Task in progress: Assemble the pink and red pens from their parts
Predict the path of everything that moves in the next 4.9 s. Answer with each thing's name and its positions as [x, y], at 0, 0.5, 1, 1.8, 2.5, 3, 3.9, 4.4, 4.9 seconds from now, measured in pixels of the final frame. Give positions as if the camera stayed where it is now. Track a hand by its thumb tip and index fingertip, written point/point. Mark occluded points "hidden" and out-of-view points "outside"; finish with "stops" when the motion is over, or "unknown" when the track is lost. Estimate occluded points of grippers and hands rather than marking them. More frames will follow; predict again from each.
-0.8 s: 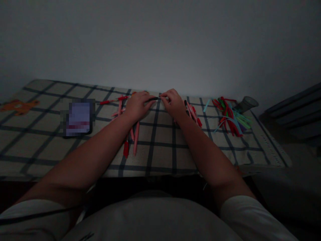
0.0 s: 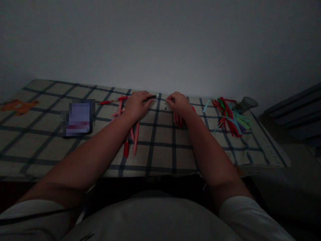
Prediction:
thin ink refill: hidden hidden hidden hidden hidden hidden [161, 95] [162, 94] [168, 92]
right hand: [168, 101]/[166, 102] [170, 110]/[168, 112] [169, 110]/[169, 111] [163, 99]/[162, 100] [162, 103]/[160, 103] [164, 101]/[164, 101] [160, 96]/[161, 95] [161, 92]/[164, 95] [171, 83]/[172, 87]

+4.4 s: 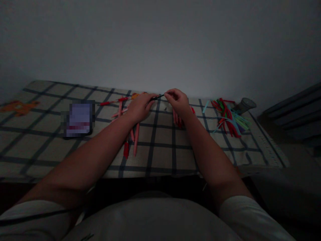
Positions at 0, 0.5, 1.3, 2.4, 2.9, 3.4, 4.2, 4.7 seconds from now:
black pen grip: [154, 98] [152, 96] [152, 96] [153, 98] [154, 101] [157, 102] [160, 98] [164, 95]
thin ink refill: [161, 95] [168, 93] [162, 107] [161, 110] stops
right hand: [161, 93]/[164, 96] [171, 84]/[172, 88] [163, 108]/[161, 106] [163, 113]/[165, 113] [162, 109]/[164, 111] [158, 103]/[158, 104] [164, 99]/[162, 98] [167, 96]/[166, 96]

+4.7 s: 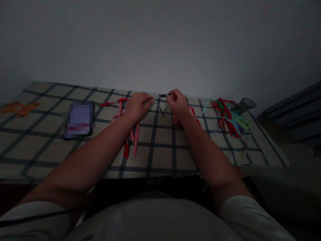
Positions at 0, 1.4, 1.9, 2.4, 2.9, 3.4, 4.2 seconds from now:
black pen grip: [164, 96] [162, 109] stops
right hand: [167, 96]/[166, 96] [165, 111]/[163, 109] [164, 105]/[165, 107] [163, 103]/[163, 105] [163, 103]/[163, 106] [163, 103]/[163, 106] [165, 103]/[164, 103]

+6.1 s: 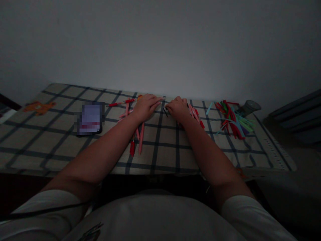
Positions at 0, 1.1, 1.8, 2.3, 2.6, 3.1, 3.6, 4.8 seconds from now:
black pen grip: [167, 108] [173, 97] [168, 97] [169, 98] [168, 99] [165, 101] [162, 102] [159, 98]
right hand: [168, 107]/[166, 109] [174, 94]/[170, 94] [169, 92]/[168, 94] [170, 96]/[169, 96] [169, 97]/[168, 96] [166, 101]/[164, 99] [164, 103]/[161, 101] [164, 111]/[161, 108]

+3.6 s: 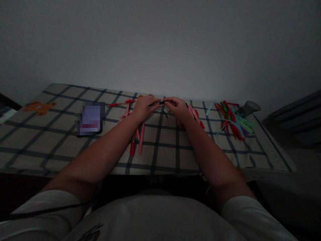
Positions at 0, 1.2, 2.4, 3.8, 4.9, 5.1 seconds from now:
thin ink refill: [166, 113] [164, 111] [166, 103] [174, 95] [165, 99] hidden
right hand: [164, 104]/[161, 101] [164, 112]/[161, 109] [164, 104]/[164, 107] [178, 84]/[176, 92] [164, 95]/[168, 97] [167, 94]/[169, 97]

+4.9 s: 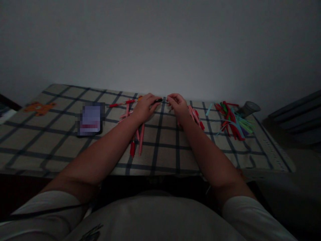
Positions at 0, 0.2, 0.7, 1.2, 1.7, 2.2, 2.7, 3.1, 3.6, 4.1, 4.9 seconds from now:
right hand: [164, 95]/[168, 98] [167, 95]/[169, 98] [171, 110]/[167, 109] [171, 111]/[166, 110] [169, 112]/[167, 112] [166, 107]/[164, 107] [169, 96]/[169, 98] [167, 96]/[168, 98] [167, 96]/[168, 98] [166, 98]/[167, 99] [163, 102]/[164, 101]

